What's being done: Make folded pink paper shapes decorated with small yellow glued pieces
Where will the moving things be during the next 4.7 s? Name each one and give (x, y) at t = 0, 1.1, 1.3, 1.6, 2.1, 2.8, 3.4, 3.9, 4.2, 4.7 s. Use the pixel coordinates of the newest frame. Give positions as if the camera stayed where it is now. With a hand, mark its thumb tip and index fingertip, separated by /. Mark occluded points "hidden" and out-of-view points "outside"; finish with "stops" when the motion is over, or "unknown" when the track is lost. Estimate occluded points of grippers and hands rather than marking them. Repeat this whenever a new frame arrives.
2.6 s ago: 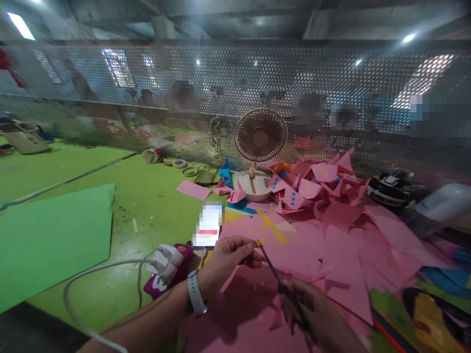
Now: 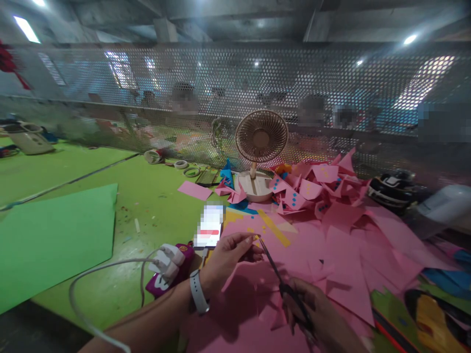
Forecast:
left hand: (254, 239)/(259, 238) (257, 242)/(262, 248) (258, 244)/(262, 248) (258, 244)/(263, 248) (258, 244)/(262, 248) (258, 244)/(263, 248) (256, 242)/(261, 248) (256, 242)/(260, 248) (254, 239)/(259, 244) (256, 241)/(262, 244)

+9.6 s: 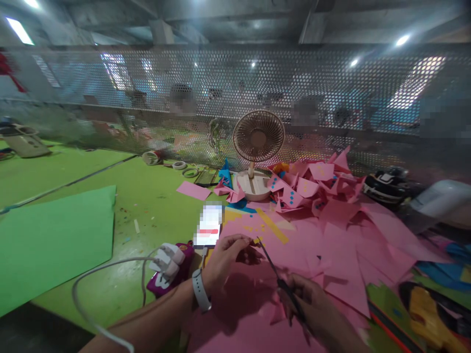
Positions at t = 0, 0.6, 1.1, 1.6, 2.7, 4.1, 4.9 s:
black scissors: (281, 282) (281, 282) (280, 281) (281, 280) (279, 287) (279, 289) (382, 285)
right hand: (276, 289)/(284, 301) (278, 290)/(285, 300) (277, 288)/(286, 301) (278, 290)/(286, 300) (277, 295)/(287, 306) (275, 296)/(283, 303) (326, 251)/(319, 254)

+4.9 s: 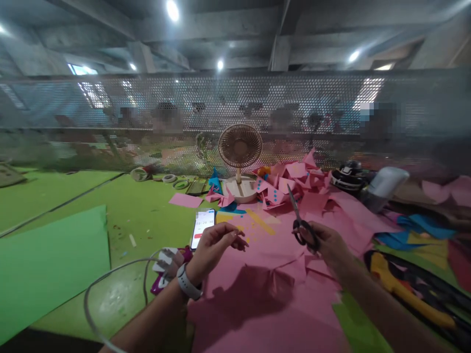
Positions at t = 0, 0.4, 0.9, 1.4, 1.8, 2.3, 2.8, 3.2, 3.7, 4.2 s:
black scissors: (300, 224) (316, 239) (313, 231) (310, 235) stops
folded pink paper shape: (282, 278) (282, 278) (282, 278) (282, 278) (286, 274) (292, 268) (271, 244) (275, 247) (266, 249) (269, 248)
yellow hot glue gun: (401, 289) (401, 289) (401, 289) (401, 289) (401, 289) (401, 289) (401, 289) (401, 289) (392, 282) (384, 275)
left hand: (239, 233)/(243, 236) (237, 235)/(240, 238) (250, 265)/(252, 268) (259, 326)/(252, 340) (249, 274)/(240, 285) (271, 247)/(271, 234) (258, 234)/(258, 236) (272, 255)/(275, 252) (264, 242)/(261, 247) (266, 244)/(262, 250)
right hand: (298, 230)/(296, 236) (300, 228)/(302, 233) (311, 230)/(317, 237) (307, 229)/(313, 243) (302, 231)/(305, 239) (295, 228)/(291, 222) (281, 241)/(276, 241) (273, 240)/(270, 238) (357, 265)/(345, 253) (406, 296)/(393, 277)

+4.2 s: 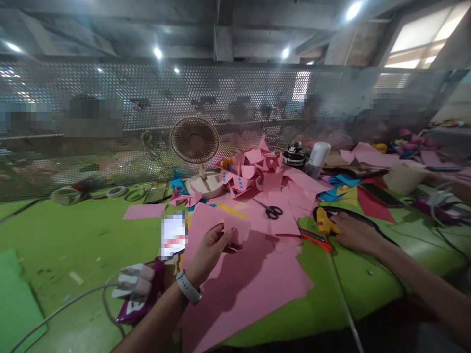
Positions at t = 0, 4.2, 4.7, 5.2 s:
folded pink paper shape: (235, 229) (204, 237) stops
yellow hot glue gun: (327, 225) hidden (248, 235) (246, 239)
left hand: (236, 229)/(234, 236) (223, 228)/(225, 228) stops

